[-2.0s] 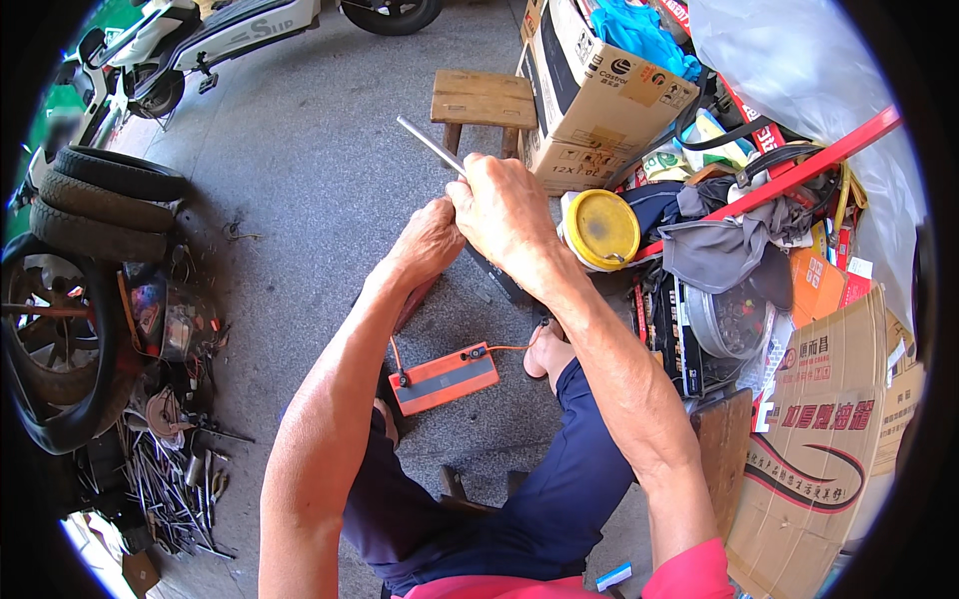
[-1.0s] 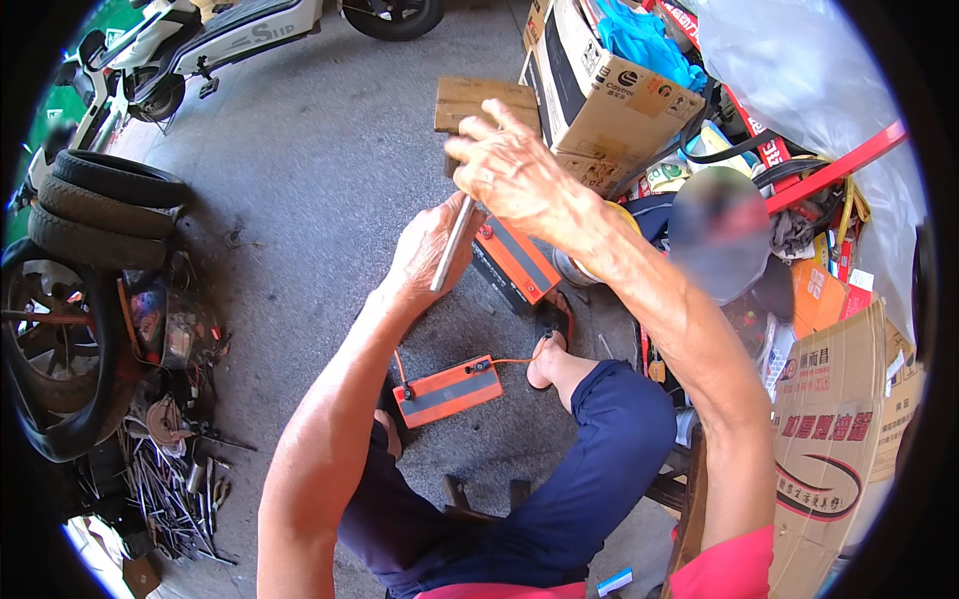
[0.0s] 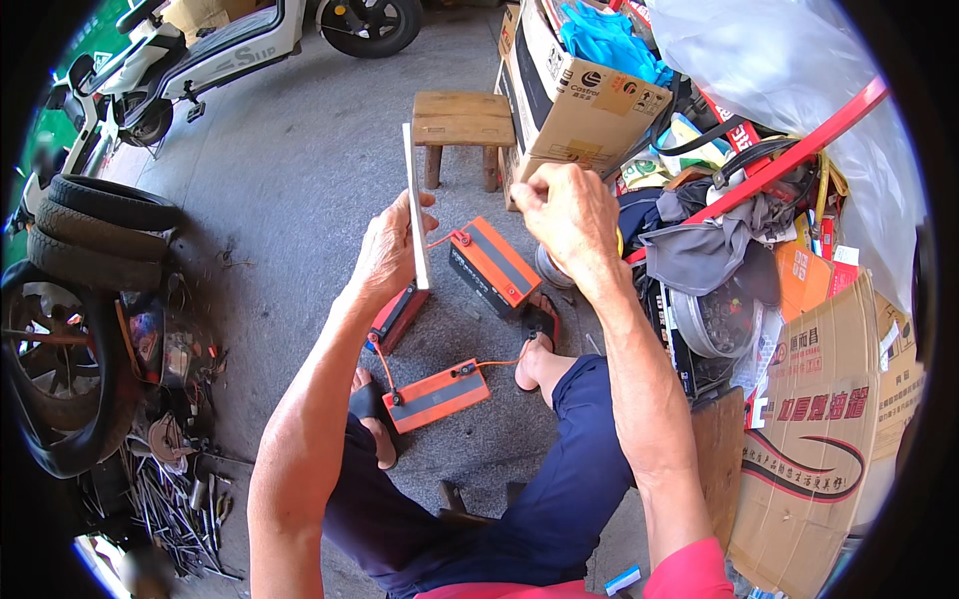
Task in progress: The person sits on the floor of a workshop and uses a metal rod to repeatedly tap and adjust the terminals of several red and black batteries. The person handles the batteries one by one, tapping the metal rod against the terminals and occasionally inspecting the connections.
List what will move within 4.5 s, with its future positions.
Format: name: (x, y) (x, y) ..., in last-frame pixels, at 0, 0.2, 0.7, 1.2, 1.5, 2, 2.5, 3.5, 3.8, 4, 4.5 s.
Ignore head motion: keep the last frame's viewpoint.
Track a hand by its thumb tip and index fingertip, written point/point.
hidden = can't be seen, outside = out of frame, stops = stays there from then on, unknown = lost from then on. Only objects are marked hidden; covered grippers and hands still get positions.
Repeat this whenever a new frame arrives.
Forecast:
metal T-handle wrench: (414, 205) (406, 190) (382, 200) (391, 190) (396, 199) (402, 187) (365, 199) (377, 194) (396, 192) (381, 180) (344, 175)
left hand: (425, 217)/(427, 202) (416, 219)/(411, 204) (418, 200)/(407, 215) (421, 211)/(412, 210) (422, 210)/(410, 221) (415, 220)/(411, 214) (402, 207)/(401, 213) (413, 217)/(414, 216) (413, 223)/(410, 225) (403, 215)/(400, 216) (382, 203)/(383, 206)
right hand: (516, 189)/(532, 193) (509, 206)/(526, 210) (523, 242)/(537, 244) (507, 262)/(521, 259) (497, 274)/(513, 269) (448, 281)/(448, 272) (407, 291)/(414, 271) (409, 288)/(416, 275) (409, 286)/(415, 276) (405, 285)/(413, 279) (431, 282)/(426, 283)

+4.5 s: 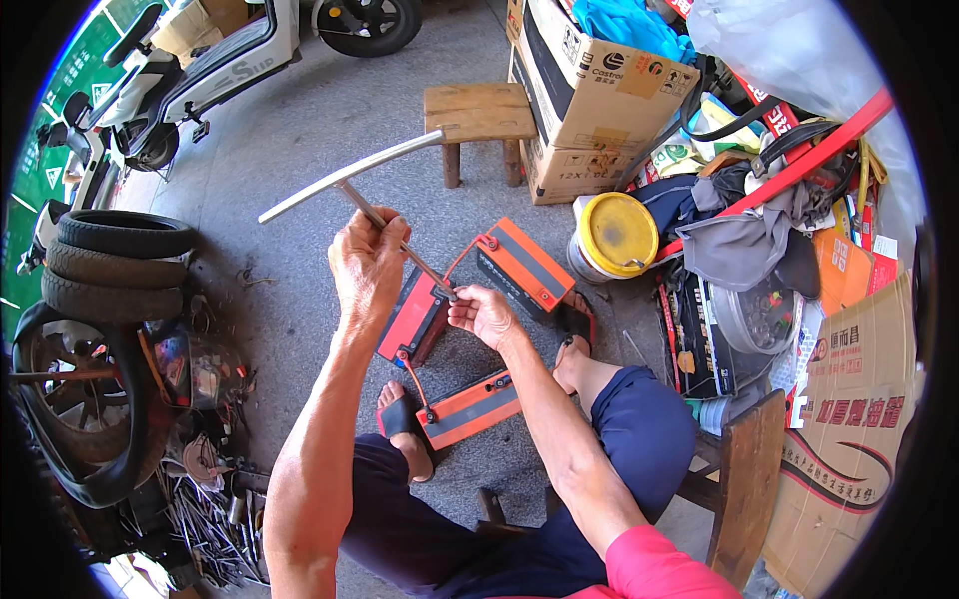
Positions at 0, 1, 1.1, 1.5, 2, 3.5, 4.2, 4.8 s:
metal T-handle wrench: (352, 193) (309, 203) (310, 205) (311, 209) (309, 206) (514, 162) stops
left hand: (397, 220)/(399, 223) (352, 229)/(354, 231) (350, 231)/(352, 233) (347, 234)/(348, 238) (344, 231)/(346, 238) (518, 215)/(520, 209) stops
right hand: (460, 292)/(455, 293) (436, 296)/(433, 284) (436, 291)/(435, 281) (436, 286)/(436, 283) (410, 323)/(415, 319) (528, 194)/(536, 196) (530, 183)/(542, 191) (527, 182)/(539, 192)

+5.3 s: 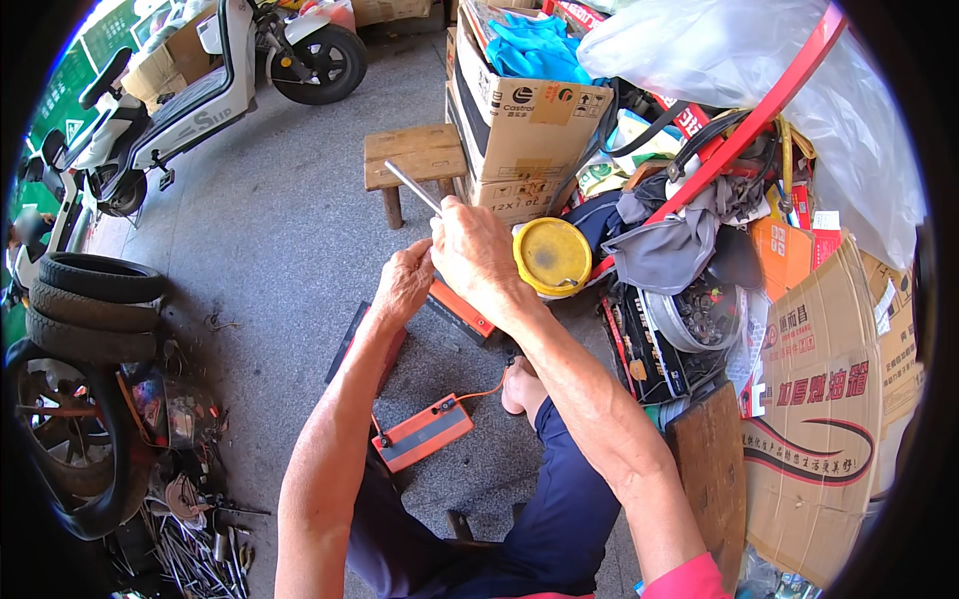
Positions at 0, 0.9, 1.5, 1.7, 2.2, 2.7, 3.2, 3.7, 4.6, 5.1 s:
metal T-handle wrench: (430, 201) (409, 208) (426, 186) (405, 207) (453, 211) (429, 209) (443, 210) (435, 201) (427, 204) (439, 199)
left hand: (437, 247)/(441, 245) (431, 246)/(436, 244) (454, 235)/(451, 217) (454, 234)/(445, 218) (449, 229)/(445, 212) (437, 227)/(428, 226) (454, 213)/(451, 223) (445, 217)/(426, 221) (435, 219)/(422, 222) (451, 214)/(443, 225)
right hand: (435, 221)/(448, 227) (423, 224)/(430, 220) (372, 226)/(377, 218) (419, 253)/(426, 190) (494, 287)/(505, 277) (456, 398)/(475, 374) (465, 403)/(481, 383) (465, 410)/(477, 390) (456, 415)/(469, 397) (453, 416)/(463, 402)

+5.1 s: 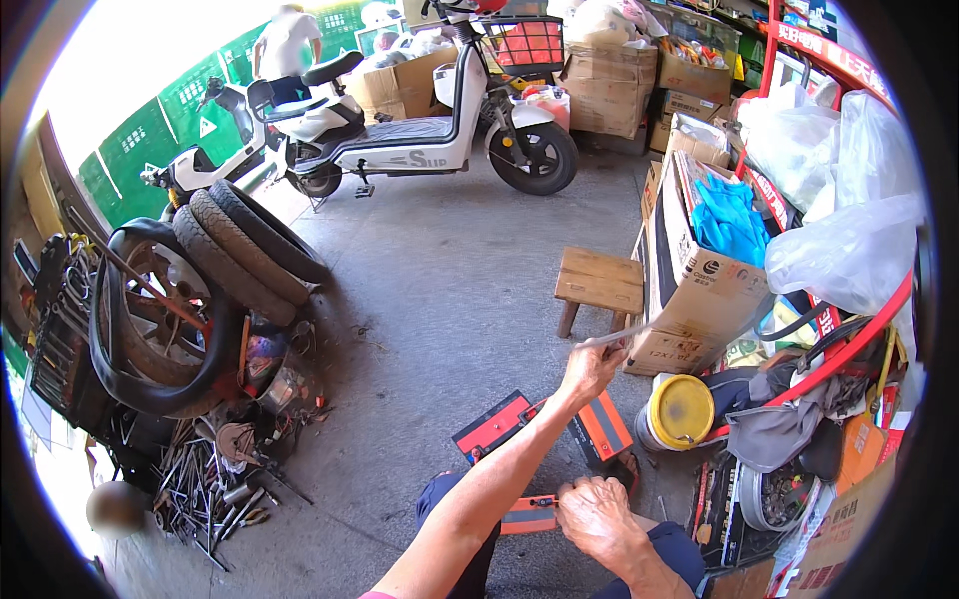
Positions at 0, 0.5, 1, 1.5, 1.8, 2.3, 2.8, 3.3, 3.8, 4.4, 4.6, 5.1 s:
metal T-handle wrench: (623, 335) (619, 330) (607, 346) (567, 337) (475, 358) (347, 392) (362, 383) (367, 377) (354, 378) (397, 374) (433, 372) (408, 372)
short red jumper cable: (550, 399) (550, 399) (550, 399) (550, 399) (550, 399) (547, 408) (548, 444) (502, 431) stops
left hand: (629, 352)/(618, 358) (616, 355)/(607, 351) (622, 338)/(604, 367) (583, 313)/(576, 363) (504, 320)/(512, 385) (347, 344)/(394, 411) (358, 339)/(405, 400) (354, 337)/(409, 398) (352, 326)/(402, 389) (392, 325)/(442, 392) (431, 325)/(472, 396) (400, 334)/(454, 394)
right hand: (560, 510)/(572, 503) (569, 511)/(571, 502) (564, 510)/(568, 507) (565, 510)/(565, 510) (603, 501)/(602, 496) (528, 411)/(544, 398) (541, 450)/(542, 441) (507, 437)/(506, 423) (531, 458)/(536, 465) (630, 481)/(615, 478) (653, 466)/(643, 462) (628, 471)/(625, 464)

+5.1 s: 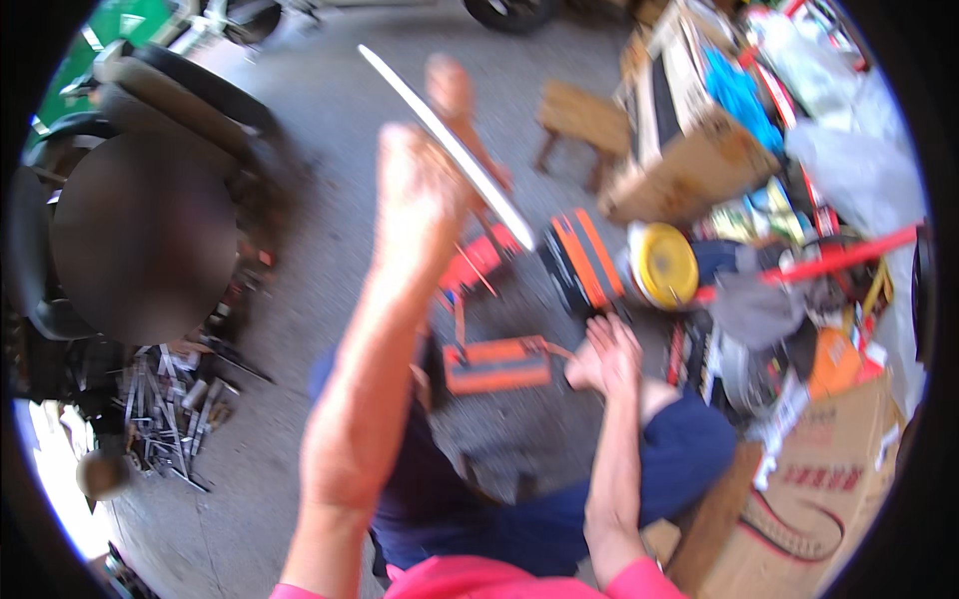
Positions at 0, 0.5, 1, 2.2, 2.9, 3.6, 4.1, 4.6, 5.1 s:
metal T-handle wrench: (447, 141) (441, 175) (453, 200) (572, 286) (580, 311) (553, 315) (556, 326) (548, 333) (543, 342)
small terminal bolt: hidden (512, 413) (501, 418) hidden hidden hidden (584, 349) (581, 355) (580, 366)
left hand: (461, 67)/(498, 185) (458, 49)/(485, 168) (515, 107)/(477, 185) (597, 309)/(592, 315) (609, 345)/(612, 334) (577, 330)/(573, 332) (578, 347)/(577, 348) (581, 346)/(575, 353) (577, 353)/(565, 356)
right hand: (623, 325)/(616, 317) (515, 410)/(515, 413) (500, 420)/(503, 412) (596, 344)/(592, 345) (601, 344)/(597, 345) (586, 359)/(582, 351) (589, 355)/(590, 350) (582, 362)/(582, 362) (576, 366)/(580, 364)

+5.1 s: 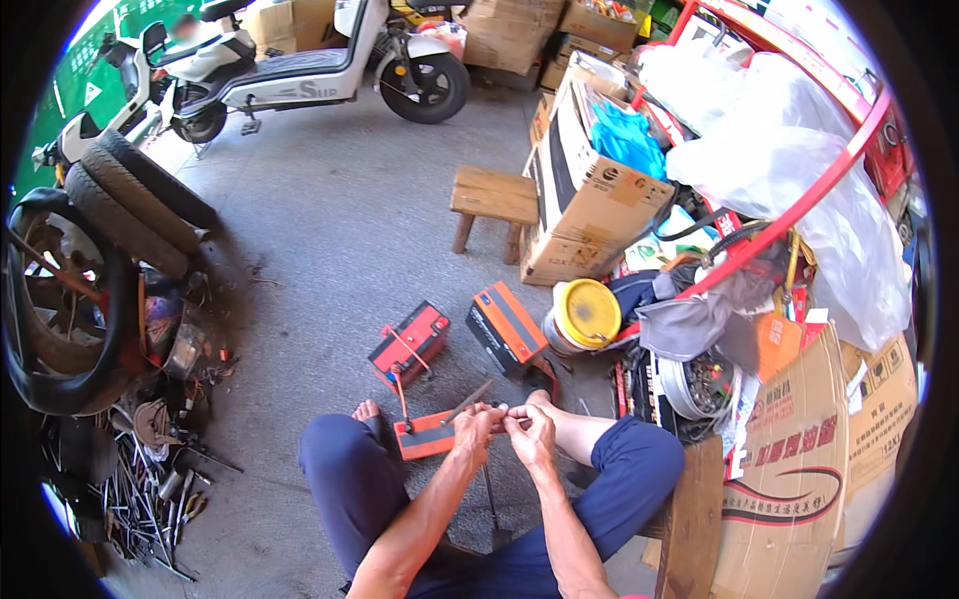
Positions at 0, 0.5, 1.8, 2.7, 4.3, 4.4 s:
metal T-handle wrench: (470, 403) (468, 400) (452, 429) stops
small terminal bolt: (509, 416) (524, 369) (536, 353) (526, 351) (528, 341) (528, 339)
left hand: (503, 406)/(494, 411) (502, 399)/(501, 399) (471, 427)/(477, 430) (474, 426)/(480, 429) stops
right hand: (506, 417)/(509, 415) (526, 371)/(526, 365) (533, 356)/(535, 352) (525, 349)/(526, 349) (527, 358)/(529, 348) (527, 358)/(529, 348)

